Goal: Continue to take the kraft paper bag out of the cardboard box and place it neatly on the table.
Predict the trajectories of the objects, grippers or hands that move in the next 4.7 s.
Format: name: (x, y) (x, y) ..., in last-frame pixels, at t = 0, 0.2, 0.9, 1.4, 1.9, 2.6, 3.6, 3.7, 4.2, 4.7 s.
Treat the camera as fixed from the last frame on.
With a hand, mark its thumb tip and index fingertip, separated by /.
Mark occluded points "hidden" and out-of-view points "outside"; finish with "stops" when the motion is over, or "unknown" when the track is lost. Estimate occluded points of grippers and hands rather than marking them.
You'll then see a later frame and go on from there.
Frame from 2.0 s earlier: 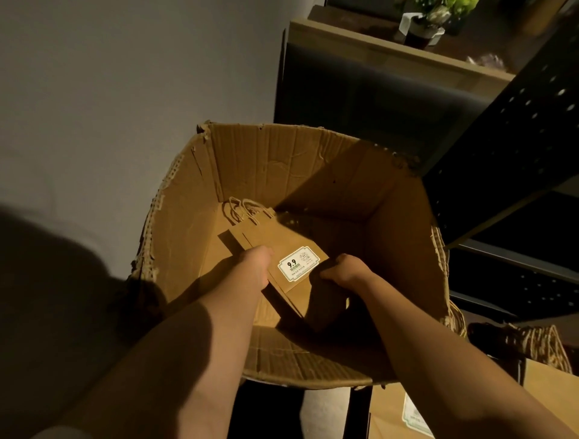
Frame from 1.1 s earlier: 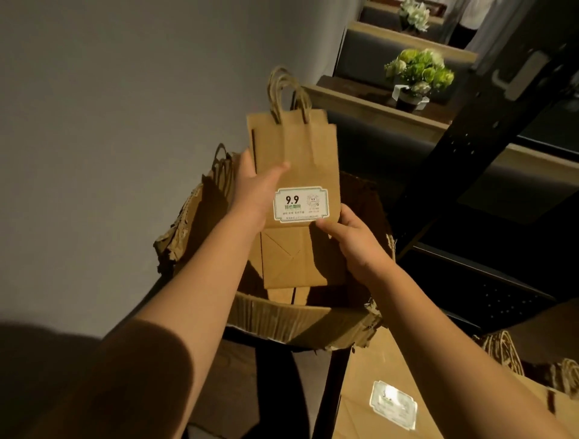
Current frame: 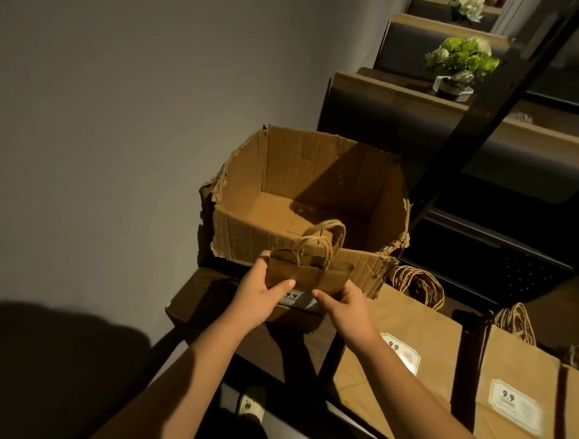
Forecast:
thin bundle of kraft paper bags: (306, 282) (301, 288) (322, 259) (407, 259) outside outside hidden hidden hidden hidden
left hand: (296, 281)/(287, 255) (294, 290)/(287, 261) (317, 236)/(310, 219) (410, 244)/(383, 209) outside/(553, 320) outside outside/(574, 334) (566, 368)/(547, 320) (468, 300)/(469, 300) (309, 274)/(312, 282)
right hand: (314, 291)/(315, 276) (311, 296)/(312, 284) (337, 250)/(339, 236) (430, 241)/(436, 231) outside outside outside (578, 368)/outside (463, 304)/(462, 309) (330, 283)/(322, 274)

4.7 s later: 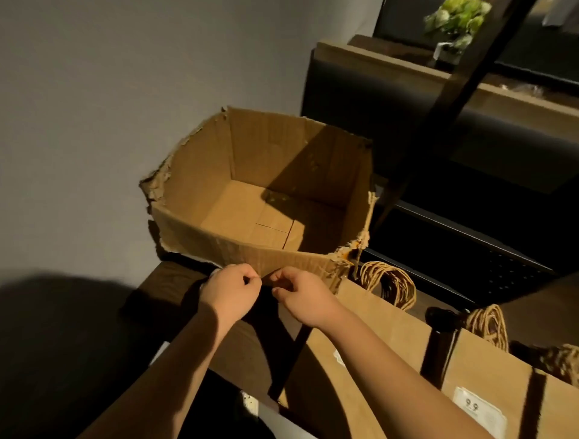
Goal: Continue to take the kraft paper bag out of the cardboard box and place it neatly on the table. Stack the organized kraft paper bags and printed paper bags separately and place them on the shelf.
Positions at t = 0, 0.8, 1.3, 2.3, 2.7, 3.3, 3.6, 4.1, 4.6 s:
stack of narrow kraft paper bags: (484, 389) (484, 389) (484, 389) (474, 419) (475, 416) (538, 397) outside (558, 392) (539, 382)
worn open cardboard box: (262, 199) (280, 180) (239, 165) stops
left hand: (255, 274)/(259, 283) (269, 246)/(260, 252) (397, 312)/(397, 305) (497, 350)/(441, 342) (512, 347)/(450, 339) outside/(505, 317) outside/(542, 307) (569, 421)/(517, 311) (502, 383)/(487, 312)
right hand: (274, 286)/(269, 275) (282, 262)/(283, 252) (422, 315)/(416, 305) (515, 346)/(483, 359) (514, 345)/(489, 364) (570, 354)/(557, 338) outside (553, 414)/outside (544, 415)/outside

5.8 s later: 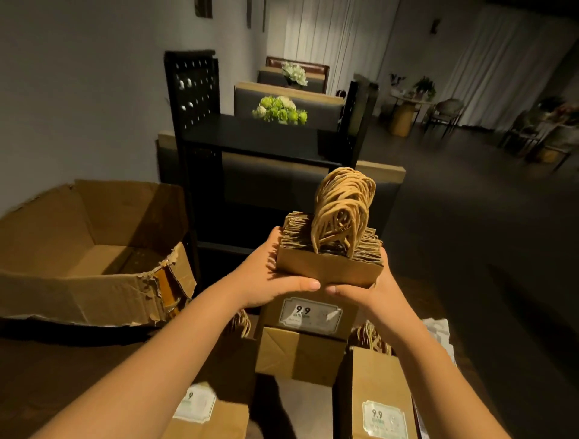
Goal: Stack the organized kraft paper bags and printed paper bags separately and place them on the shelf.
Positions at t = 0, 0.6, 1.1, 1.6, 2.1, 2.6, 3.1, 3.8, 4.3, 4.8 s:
stack of narrow kraft paper bags: (315, 303) (286, 173) (270, 112) (270, 138) (260, 137) (258, 120) (251, 120) (247, 115) (244, 111) (245, 110)
left hand: (322, 285)/(304, 228) (278, 68)/(273, 89) (259, 22)/(244, 43) (252, 71)/(234, 65) (244, 55)/(252, 41) (161, 126)/(153, 118) (191, 154)/(176, 130) (194, 139)/(181, 131) (165, 93)/(175, 96) (172, 126)/(171, 131)
right hand: (327, 290)/(355, 240) (278, 59)/(309, 54) (251, 26)/(276, 55) (258, 80)/(266, 95) (276, 77)/(272, 100) (268, 85)/(251, 91) (262, 87)/(249, 100) (238, 146)/(260, 118) (242, 95)/(256, 96) (259, 126)/(270, 126)

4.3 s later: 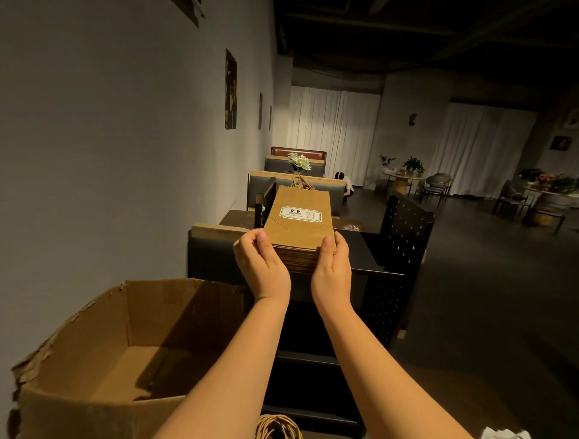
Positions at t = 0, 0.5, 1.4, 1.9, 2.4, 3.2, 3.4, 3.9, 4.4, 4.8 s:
left hand: (259, 231)/(261, 230) (259, 254)/(256, 257) (430, 383)/(431, 382) outside outside outside outside outside/(416, 400) outside/(405, 418) outside/(402, 420)
right hand: (327, 233)/(328, 226) (337, 253)/(341, 250) (450, 399)/(445, 399) outside outside outside outside outside/(472, 425) outside outside

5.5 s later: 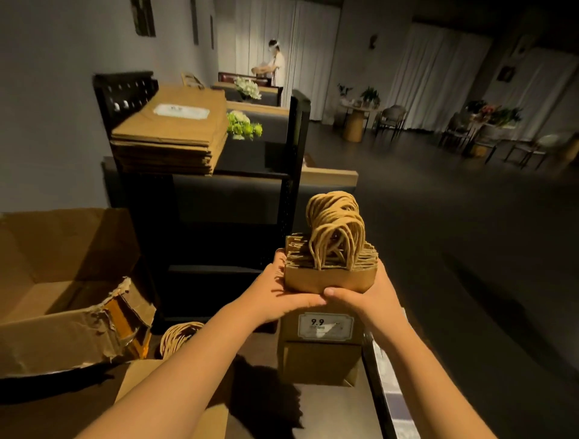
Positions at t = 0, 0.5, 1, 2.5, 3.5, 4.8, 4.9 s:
stack of narrow kraft paper bags: (326, 312) (306, 206) (265, 113) (270, 141) (255, 127) (249, 121) (249, 121)
left hand: (327, 301)/(304, 254) (307, 154)/(287, 113) (255, 15)/(240, 39) (256, 95)/(240, 95) (205, 117)/(209, 115) (222, 155)/(223, 117) (219, 156)/(220, 118)
right hand: (323, 291)/(351, 249) (306, 133)/(325, 99) outside/(272, 31) (257, 84)/(266, 88) (217, 131)/(221, 132) (232, 157)/(223, 114) (231, 152)/(219, 110)

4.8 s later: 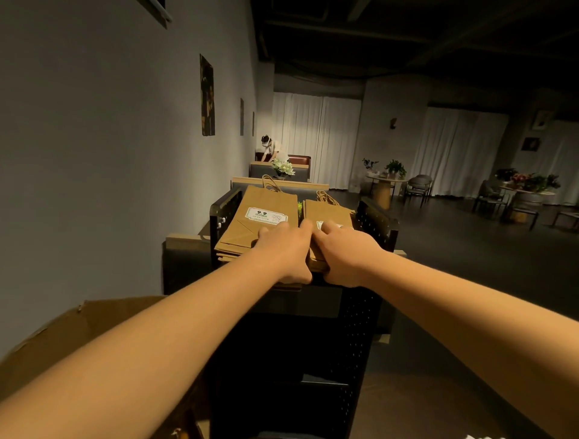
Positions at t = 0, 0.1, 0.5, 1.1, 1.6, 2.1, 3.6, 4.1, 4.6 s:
left hand: (312, 273)/(310, 235) (309, 274)/(308, 237) (312, 280)/(313, 233) (374, 283)/(376, 238) (477, 425)/(456, 374) outside unknown
right hand: (319, 273)/(309, 231) (318, 267)/(306, 228) (316, 267)/(307, 234) (375, 285)/(367, 251) (515, 431)/(508, 406) outside unknown

